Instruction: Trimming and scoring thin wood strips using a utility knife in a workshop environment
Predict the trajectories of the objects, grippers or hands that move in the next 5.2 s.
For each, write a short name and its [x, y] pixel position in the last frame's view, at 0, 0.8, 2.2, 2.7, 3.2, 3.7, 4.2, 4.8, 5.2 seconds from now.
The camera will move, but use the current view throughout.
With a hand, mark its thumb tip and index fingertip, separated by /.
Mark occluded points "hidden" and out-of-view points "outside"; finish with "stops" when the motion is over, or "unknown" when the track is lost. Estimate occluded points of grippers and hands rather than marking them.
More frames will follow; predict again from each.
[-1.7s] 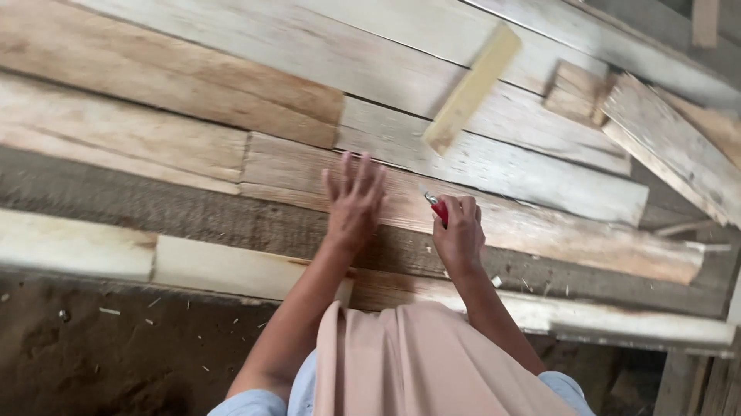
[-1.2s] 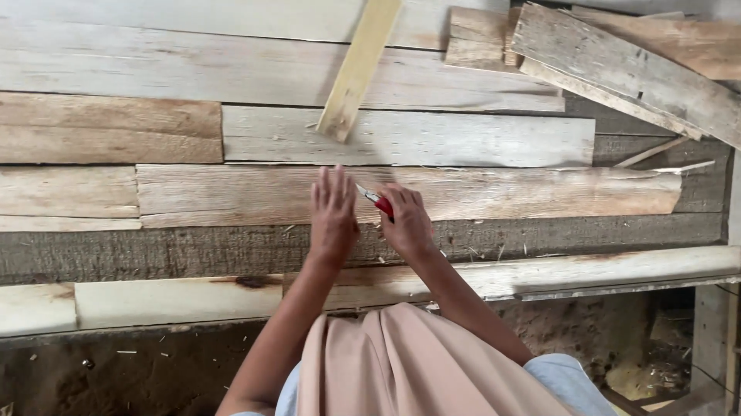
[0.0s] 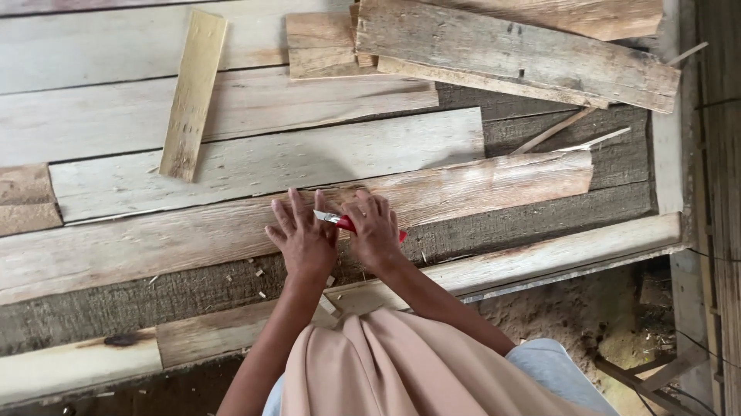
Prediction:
red utility knife: [348, 224] [459, 184] [503, 137] [566, 126] [541, 156] [548, 153] [552, 148] outside [721, 157]
long thin wood sliver: [579, 116] [579, 116] [545, 119] [593, 150] [557, 173] [558, 162] [567, 153] outside [683, 133]
left hand: [333, 226]/[318, 192] [313, 226]/[289, 189] [402, 200]/[372, 169] [398, 202]/[371, 170] [398, 201]/[370, 171] [397, 202]/[370, 170] [398, 199]/[372, 167] [376, 201]/[349, 170] [686, 181]/[641, 107]
right hand: [354, 230]/[347, 208] [455, 193]/[460, 179] [499, 145]/[502, 133] [560, 137]/[559, 129] [535, 166]/[537, 152] [545, 161]/[546, 151] [551, 153]/[553, 144] [735, 155]/outside [705, 159]/[726, 149]

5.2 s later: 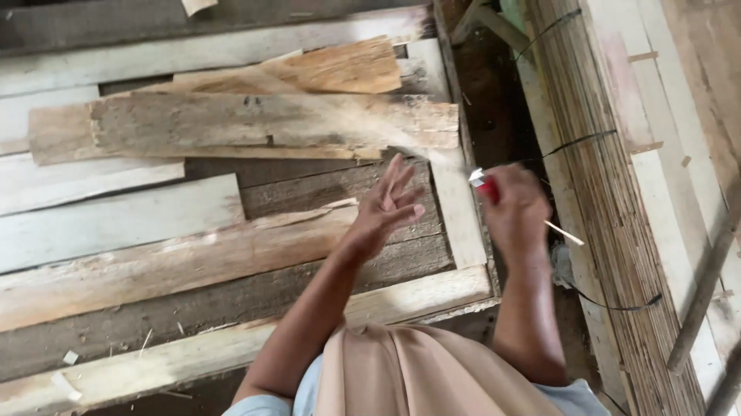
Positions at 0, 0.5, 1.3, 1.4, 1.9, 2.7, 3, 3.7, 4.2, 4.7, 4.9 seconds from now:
red utility knife: [490, 188] [488, 192] [480, 212] [458, 217] [340, 244] [328, 225] [324, 220] [266, 221] [268, 223] [279, 219] [280, 221]
long thin wood sliver: [463, 171] [426, 199] [466, 103] hidden hidden hidden hidden hidden hidden hidden hidden
long pinkish-tan veneer strip: [127, 275] [127, 275] [127, 275] [127, 275] [107, 285] [154, 279] [145, 288] stops
left hand: [425, 210]/[396, 152] [473, 187]/[471, 158] [429, 236]/[439, 222] [415, 236]/[424, 222] [280, 257]/[271, 235] [257, 258]/[230, 229] [249, 244]/[209, 227] [252, 238]/[200, 226] stops
right hand: [481, 191]/[489, 182] [478, 190]/[484, 184] [462, 200]/[466, 201] [440, 204]/[444, 212] [333, 251]/[332, 237] [320, 228]/[322, 207] [318, 227]/[319, 204] [241, 229]/[246, 223] [241, 235]/[247, 227] [261, 225]/[262, 222] [262, 226]/[261, 223]

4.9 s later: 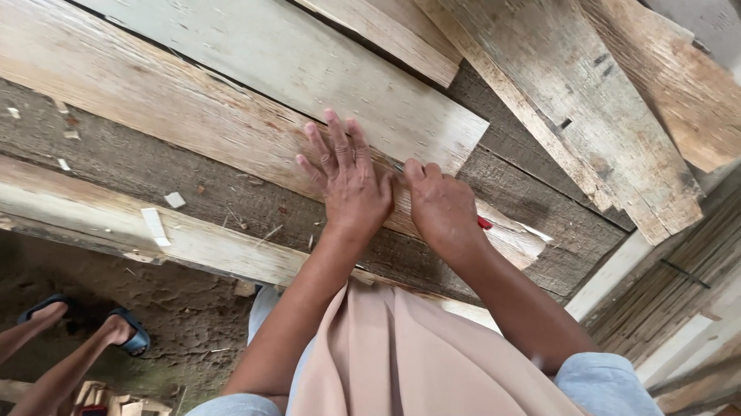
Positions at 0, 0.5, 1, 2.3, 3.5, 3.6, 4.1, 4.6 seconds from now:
red utility knife: [446, 201] [453, 210] [464, 211] [500, 233] [493, 231] [498, 232] [543, 248] [489, 227]
left hand: [388, 174]/[352, 119] [393, 177]/[356, 117] [403, 182]/[382, 118] [417, 170]/[369, 118] [424, 177]/[373, 121] stops
right hand: [420, 186]/[418, 178] [431, 194]/[426, 188] [442, 195]/[436, 192] [475, 219]/[478, 216] [468, 218]/[468, 216] [474, 220]/[478, 219] [523, 220]/[512, 229] [466, 216]/[467, 213]

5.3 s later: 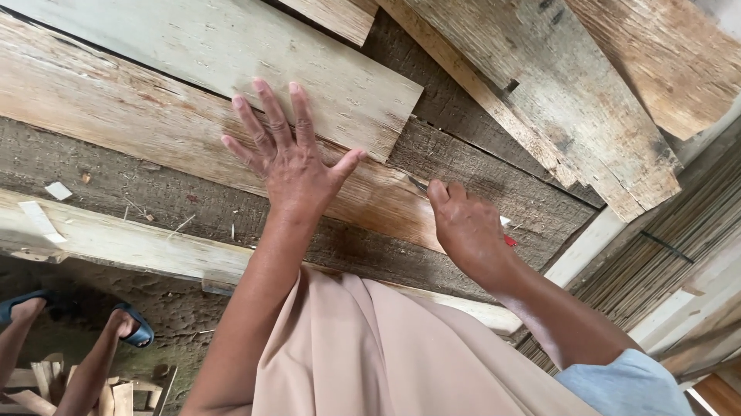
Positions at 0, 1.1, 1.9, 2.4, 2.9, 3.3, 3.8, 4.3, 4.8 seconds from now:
red utility knife: [465, 214] [449, 203] [484, 220] [431, 188] [440, 161] [395, 172] [373, 163] [423, 189] [370, 152]
left hand: [368, 152]/[291, 86] [363, 152]/[286, 85] [365, 146]/[288, 78] [358, 145]/[294, 79] [349, 164]/[285, 80] [343, 157]/[282, 75] [331, 149]/[272, 73] [340, 154]/[271, 73] [337, 154]/[271, 75]
right hand: [443, 204]/[445, 202] [421, 192]/[428, 191] [471, 215]/[461, 205] [416, 182]/[426, 166] [430, 164]/[444, 152] [358, 157]/[363, 150] [341, 149]/[339, 139] [397, 176]/[388, 166] [352, 137]/[356, 126]

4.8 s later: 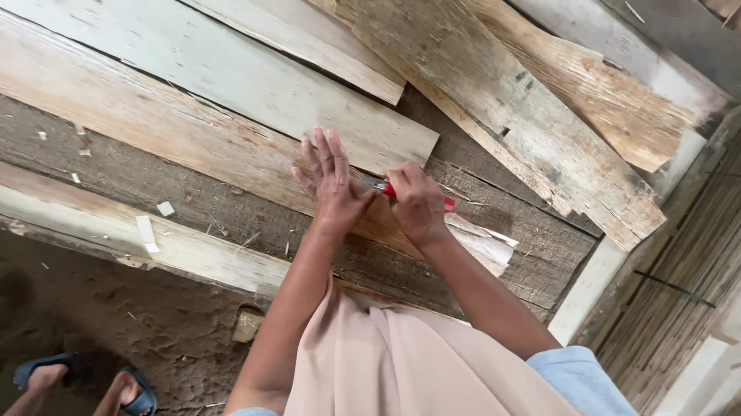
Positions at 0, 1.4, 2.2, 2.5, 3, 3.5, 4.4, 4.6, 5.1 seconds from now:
red utility knife: [399, 192] [459, 253] [377, 225] [249, 101] [247, 35] [287, 98] [368, 262] [367, 263] [362, 266]
short yellowish wood slat: hidden hidden outside outside outside outside [435, 242] [432, 246] [428, 239]
left hand: [373, 192]/[330, 131] [377, 190]/[348, 133] [364, 221]/[381, 219] [225, 87]/[229, 59] [210, 26]/outside [247, 82]/[240, 74] [368, 216]/[390, 203] [376, 227]/[388, 206] [376, 240]/[389, 213]
right hand: [386, 181]/[389, 171] [450, 245]/[460, 219] [364, 229]/[367, 223] [227, 106]/[230, 96] [220, 17]/[231, 15] [249, 100]/[286, 75] [349, 263]/[389, 244] [351, 266]/[388, 247] [347, 270]/[384, 249]

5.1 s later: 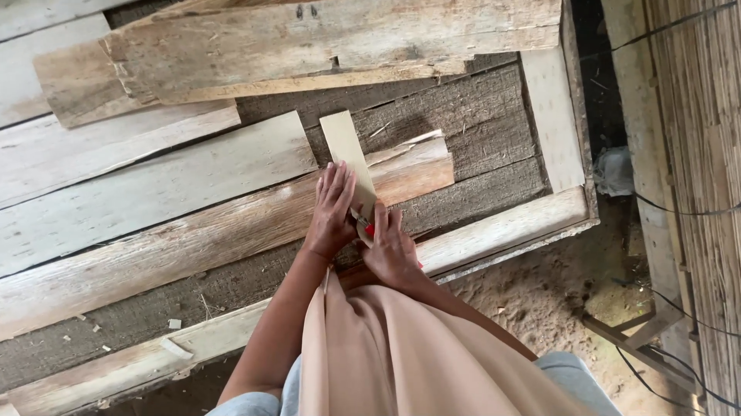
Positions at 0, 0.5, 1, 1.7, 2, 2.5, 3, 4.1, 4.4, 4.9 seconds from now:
red utility knife: [370, 231] [389, 220] [389, 187] [384, 185] [387, 185] [393, 190] [385, 184] [383, 213] [392, 239] [383, 197]
left hand: [364, 201]/[355, 172] [357, 201]/[351, 170] [350, 215]/[348, 168] [344, 216]/[355, 172] [344, 217]/[357, 174] [341, 209]/[355, 173] [355, 220]/[356, 169] [345, 221]/[356, 172] [357, 222]/[356, 174] [350, 224]/[353, 173]
right hand: [361, 243]/[378, 203] [375, 224]/[389, 208] [383, 181]/[386, 180] [378, 183]/[382, 183] [376, 183]/[385, 179] [377, 196]/[392, 179] [379, 182]/[384, 180] [376, 211]/[382, 210] [387, 239]/[392, 237] [375, 193]/[384, 195]

